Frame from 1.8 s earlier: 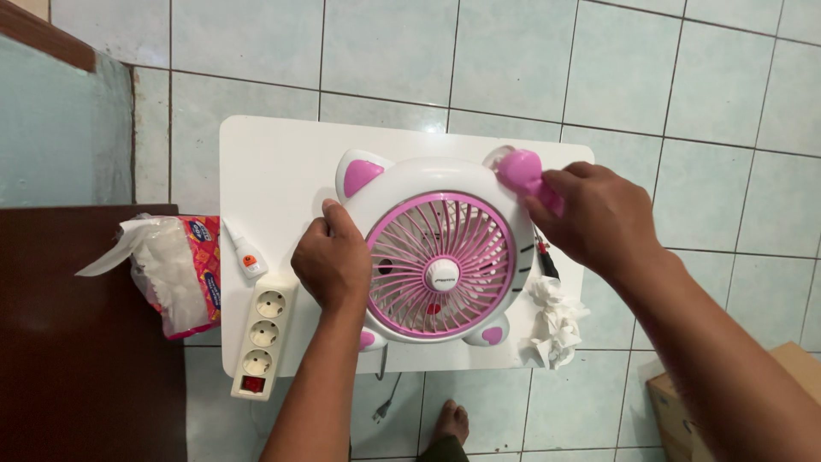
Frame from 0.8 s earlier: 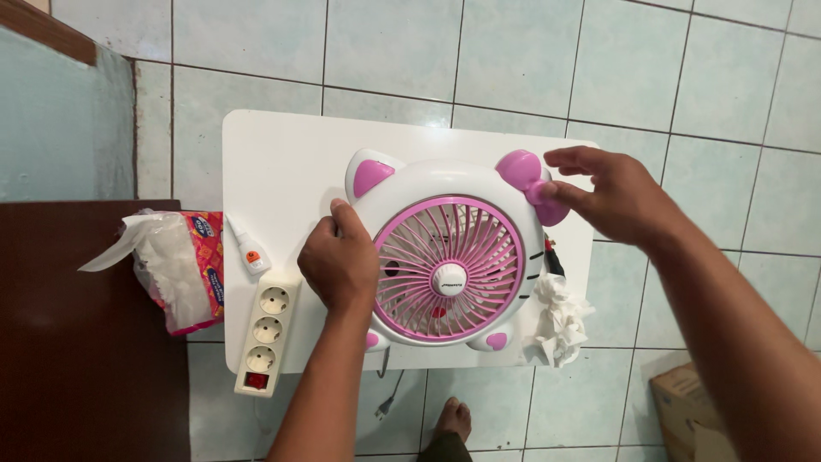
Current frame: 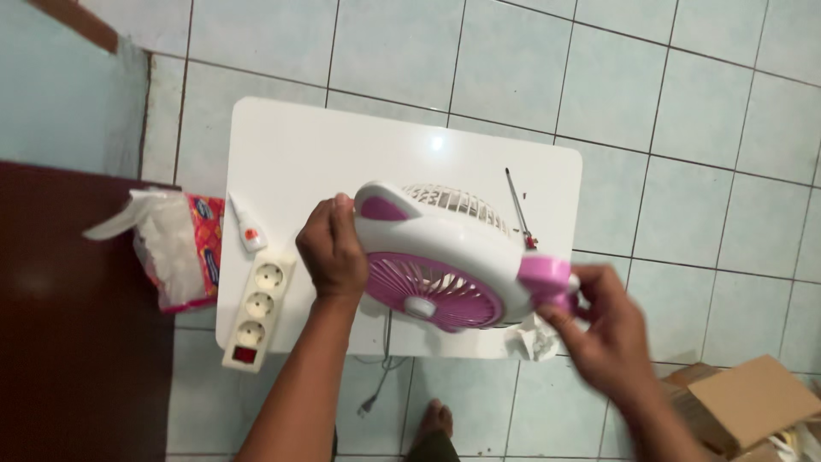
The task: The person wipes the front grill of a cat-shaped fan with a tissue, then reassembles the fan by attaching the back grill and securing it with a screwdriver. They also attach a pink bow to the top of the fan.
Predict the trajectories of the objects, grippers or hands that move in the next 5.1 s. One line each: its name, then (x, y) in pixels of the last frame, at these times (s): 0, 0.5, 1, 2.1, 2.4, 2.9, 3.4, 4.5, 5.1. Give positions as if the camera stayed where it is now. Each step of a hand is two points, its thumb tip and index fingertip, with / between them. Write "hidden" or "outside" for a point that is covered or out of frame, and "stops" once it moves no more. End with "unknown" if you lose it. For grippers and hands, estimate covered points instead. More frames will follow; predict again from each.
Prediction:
white and pink cat-shaped fan: (443, 259) (430, 302) (429, 288) (429, 314) (432, 308) (441, 284) (446, 265) (456, 291) (451, 278)
pink plastic bow: (548, 282) (490, 379) (443, 368) (346, 316) (345, 278) (366, 189) (356, 168) (376, 279) (377, 266)
left hand: (335, 195)/(353, 216) (396, 327)/(367, 302) (469, 375)/(394, 338) (366, 338)/(373, 282) (371, 314)/(379, 265) (383, 222)/(359, 185) (364, 191)/(372, 210) (377, 311)/(369, 257) (384, 298)/(377, 252)
right hand: (539, 306)/(558, 276) (473, 390)/(503, 376) (453, 404)/(452, 386) (499, 318)/(481, 254) (509, 301)/(497, 238) (524, 250)/(513, 239) (531, 223)/(508, 231) (535, 302)/(530, 245) (526, 285)/(528, 230)

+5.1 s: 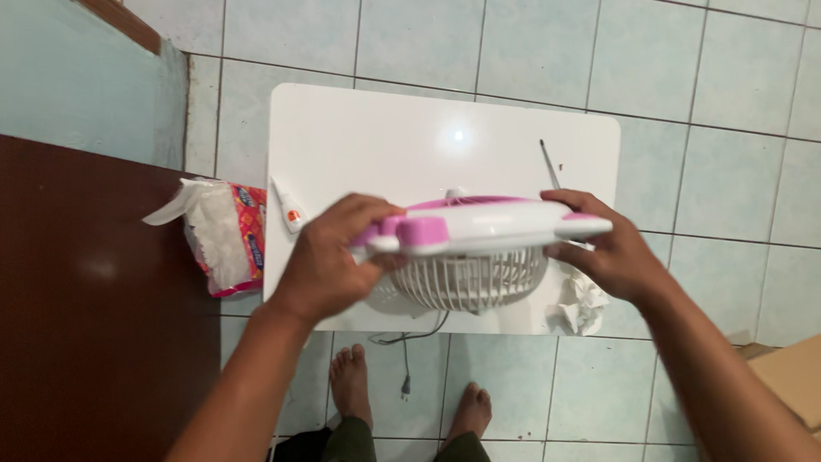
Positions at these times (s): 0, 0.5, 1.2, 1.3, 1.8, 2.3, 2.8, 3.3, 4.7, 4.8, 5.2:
white and pink cat-shaped fan: (472, 246) (459, 185) (450, 166) (451, 169) (456, 174) (445, 192) (441, 187) (440, 189) (451, 199) (451, 199) (456, 204)
pink plastic bow: (400, 232) (381, 109) (381, 94) (381, 92) (381, 82) (377, 113) (379, 112) (382, 117) (368, 125) stops
red and black screwdriver: (554, 180) (554, 180) (554, 180) (554, 180) (554, 180) hidden hidden hidden (571, 216) (570, 217) (665, 203)
left hand: (408, 263)/(400, 218) (380, 140)/(375, 118) (380, 88)/(376, 88) (381, 88)/(376, 90) (381, 99)/(380, 93) (384, 129)/(384, 126) (382, 130)/(388, 121) (387, 134)/(394, 123) (361, 140)/(370, 134) (361, 140)/(369, 134) (363, 150)/(365, 140)
right hand: (548, 254)/(548, 201) (532, 251)/(526, 246) (598, 248)/(600, 238) (581, 236)/(584, 230) (561, 215)/(561, 215) (484, 129)/(488, 123) (386, 143)/(399, 133) (379, 133)/(395, 124) (570, 243)/(584, 242) (572, 244)/(582, 244) (655, 227)/(659, 232)

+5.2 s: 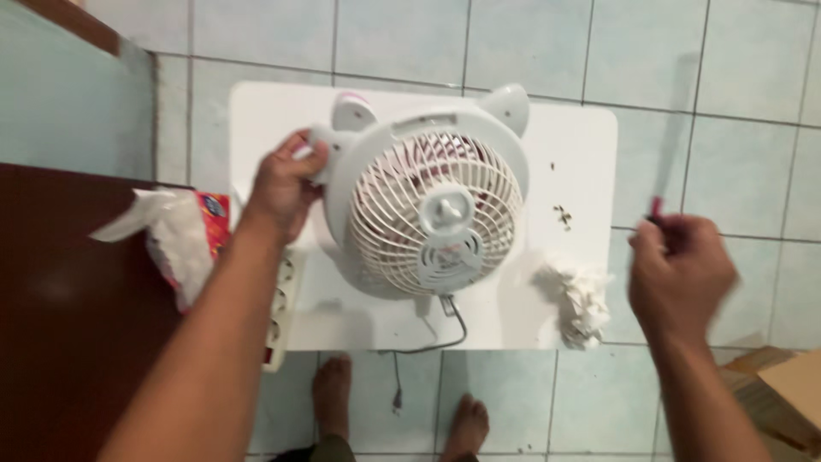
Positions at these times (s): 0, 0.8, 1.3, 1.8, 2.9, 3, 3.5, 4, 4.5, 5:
white and pink cat-shaped fan: (430, 201) (423, 205) (421, 203) (420, 203) (415, 204) (417, 204) (416, 205) stops
pink plastic bow: (327, 119) (326, 137) (323, 136) (322, 137) (317, 141) (317, 140) (315, 143) (317, 141) (314, 144) (314, 147)
red and black screwdriver: (659, 193) (367, 265) (361, 257) (362, 258) (361, 256) (361, 256) (360, 260) (358, 259) (354, 261) (348, 249)
small dark screw: (337, 146) (316, 159) (314, 158) (315, 162) (313, 163) (312, 163) (311, 165) (312, 164) (305, 167) (295, 173)
left hand: (323, 144)/(327, 134) (329, 156)/(339, 145) (326, 155)/(337, 145) (326, 158)/(336, 146) (325, 168)/(333, 146) (327, 170)/(332, 149) (326, 172)/(333, 150) (325, 170)/(333, 150) (325, 172)/(331, 153) (321, 178)/(330, 153)
right hand: (650, 220)/(654, 226) (392, 299)/(408, 296) (388, 292)/(406, 285) (391, 289)/(404, 283) (393, 288)/(405, 285) (393, 287)/(407, 284) (392, 293)/(405, 288) (390, 292)/(406, 286) (389, 293)/(403, 288) (393, 278)/(413, 259)

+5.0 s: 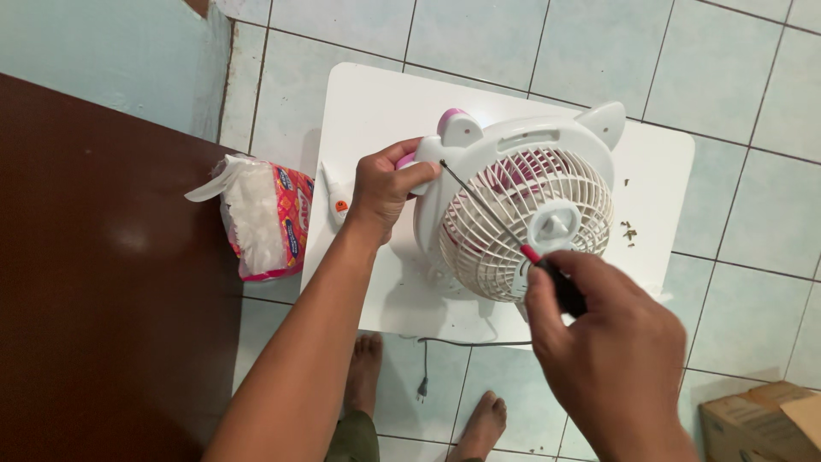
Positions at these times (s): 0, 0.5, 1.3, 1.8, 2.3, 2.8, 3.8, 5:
red and black screwdriver: (520, 244) (531, 230) (547, 218) (538, 225) (537, 219) (540, 213) (536, 205) (529, 217)
right hand: (534, 276)/(550, 259) (578, 272)/(599, 260) (596, 258)/(640, 224) (575, 269)/(619, 248) (594, 260)/(622, 246) (579, 264)/(639, 232) (591, 253)/(634, 245) (561, 257)/(597, 234)

